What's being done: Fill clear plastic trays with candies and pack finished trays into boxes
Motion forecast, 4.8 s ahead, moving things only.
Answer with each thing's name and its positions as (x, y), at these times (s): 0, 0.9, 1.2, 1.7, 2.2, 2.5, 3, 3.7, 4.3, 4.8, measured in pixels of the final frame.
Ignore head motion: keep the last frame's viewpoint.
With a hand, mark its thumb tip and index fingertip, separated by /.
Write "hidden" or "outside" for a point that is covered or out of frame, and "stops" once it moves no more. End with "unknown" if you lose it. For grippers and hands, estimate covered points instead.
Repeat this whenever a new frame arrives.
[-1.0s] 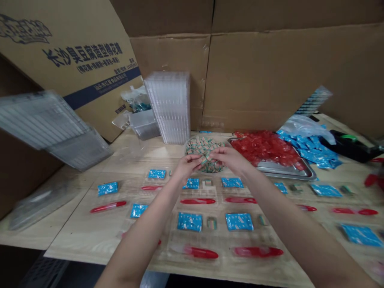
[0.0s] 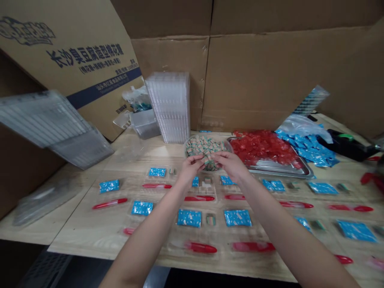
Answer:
small bunch of green-and-white wrapped candies: (207, 158) (204, 164) (201, 175) (192, 185) (199, 174) (198, 169) (194, 175) (163, 207) (164, 205) (162, 207)
left hand: (206, 159)/(204, 157) (203, 164)/(205, 163) (189, 177)/(195, 175) (186, 183)/(187, 179) (195, 175)/(197, 172) (195, 170)/(196, 168) (190, 173)/(191, 174) (123, 229)/(129, 218) (123, 230)/(131, 221) (151, 213)/(156, 210)
right hand: (210, 156)/(210, 158) (207, 170)/(202, 163) (202, 175)/(201, 166) (188, 190)/(184, 178) (201, 165)/(198, 167) (202, 170)/(197, 164) (194, 179)/(190, 175) (157, 209)/(157, 211) (158, 208)/(159, 208) (169, 206)/(168, 208)

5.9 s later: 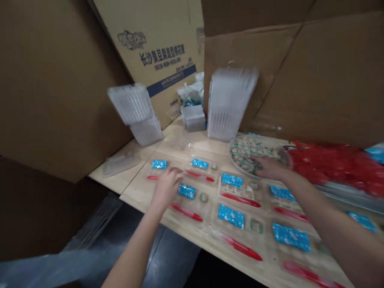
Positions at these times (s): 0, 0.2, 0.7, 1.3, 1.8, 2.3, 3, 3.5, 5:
small bunch of green-and-white wrapped candies: hidden hidden (266, 160) (265, 157) (265, 161) (264, 161) (259, 156) (249, 156) (261, 158)
left hand: (180, 180)/(181, 175) (172, 178)/(170, 171) (167, 174)/(165, 167) (268, 160)/(264, 155) (261, 161)/(260, 159) (260, 160)/(261, 159) (259, 157)/(256, 156) (250, 154)/(248, 153) (260, 159)/(256, 157)
right hand: (255, 169)/(250, 161) (250, 165)/(250, 161) (262, 161)/(261, 158) (269, 158)/(263, 156) (265, 163)/(263, 162) (264, 162)/(262, 162) (260, 159)/(259, 156) (263, 165)/(260, 164) (261, 159)/(262, 160)

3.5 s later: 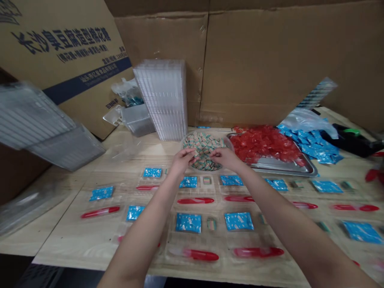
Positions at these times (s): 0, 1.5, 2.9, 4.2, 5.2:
small bunch of green-and-white wrapped candies: (197, 154) (203, 155) (183, 169) (119, 191) (122, 191)
left hand: (197, 152)/(196, 150) (203, 157)/(200, 154) (161, 178)/(164, 172) (94, 212)/(99, 198) (112, 208)/(118, 196)
right hand: (212, 158)/(210, 158) (205, 155)/(207, 156) (182, 169)/(180, 166) (116, 189)/(117, 190) (228, 244)/(220, 248)

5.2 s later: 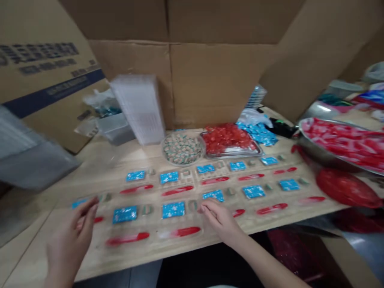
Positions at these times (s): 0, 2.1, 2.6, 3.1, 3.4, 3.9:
stack of small clear plastic trays: (113, 124) (113, 124) (113, 124) (95, 126) (179, 168) (177, 172)
left hand: (100, 207)/(104, 196) (98, 138)/(95, 138) (99, 124)/(96, 125) (83, 137)/(79, 129) (154, 162)/(170, 157) (181, 159)/(183, 153)

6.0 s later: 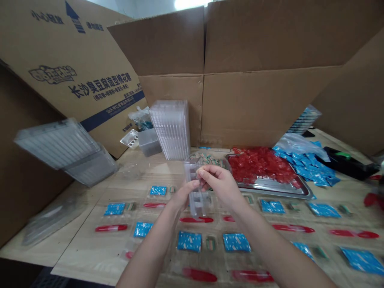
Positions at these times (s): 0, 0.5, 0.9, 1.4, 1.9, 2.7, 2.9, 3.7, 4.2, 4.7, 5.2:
stack of small clear plastic trays: (193, 188) (169, 179) (188, 193) (186, 190) (186, 185) (188, 182) (189, 183) (186, 180) (147, 151) (149, 139) (149, 139)
single clear plastic tray: (201, 188) (207, 153) (206, 169) stops
single clear plastic tray: hidden hidden hidden hidden hidden hidden hidden hidden (213, 169) (225, 165) (241, 206)
left hand: (198, 181)/(203, 173) (178, 171)/(169, 160) (200, 185)/(182, 166) (196, 181)/(184, 162) (195, 180)/(177, 161) (198, 175)/(181, 160) (201, 177)/(185, 161) (196, 173)/(182, 158) (139, 148)/(141, 145) unknown
right hand: (199, 171)/(198, 176) (210, 156)/(208, 159) (195, 177)/(194, 179) (192, 173)/(192, 177) (206, 167)/(204, 169) (201, 165)/(199, 167) (194, 168)/(192, 170) (191, 164)/(189, 166) (224, 154)/(225, 154) (236, 163)/(236, 165) (289, 226)/(284, 220)

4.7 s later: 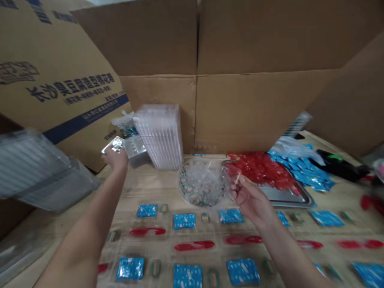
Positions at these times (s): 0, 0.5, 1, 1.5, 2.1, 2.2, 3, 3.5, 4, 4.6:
single clear plastic tray: (227, 181) (248, 232) hidden hidden hidden hidden hidden hidden hidden hidden
red wrapped candy: hidden hidden hidden hidden hidden (265, 181) (273, 261) outside (267, 263) (265, 263)
right hand: (240, 178)/(239, 180) (311, 260)/(302, 250) (294, 181)/(291, 182) (266, 166)/(276, 164) (274, 178)/(269, 174) (270, 184)/(265, 182) outside/(287, 280) outside (281, 272)/(275, 269) (263, 199)/(262, 196)

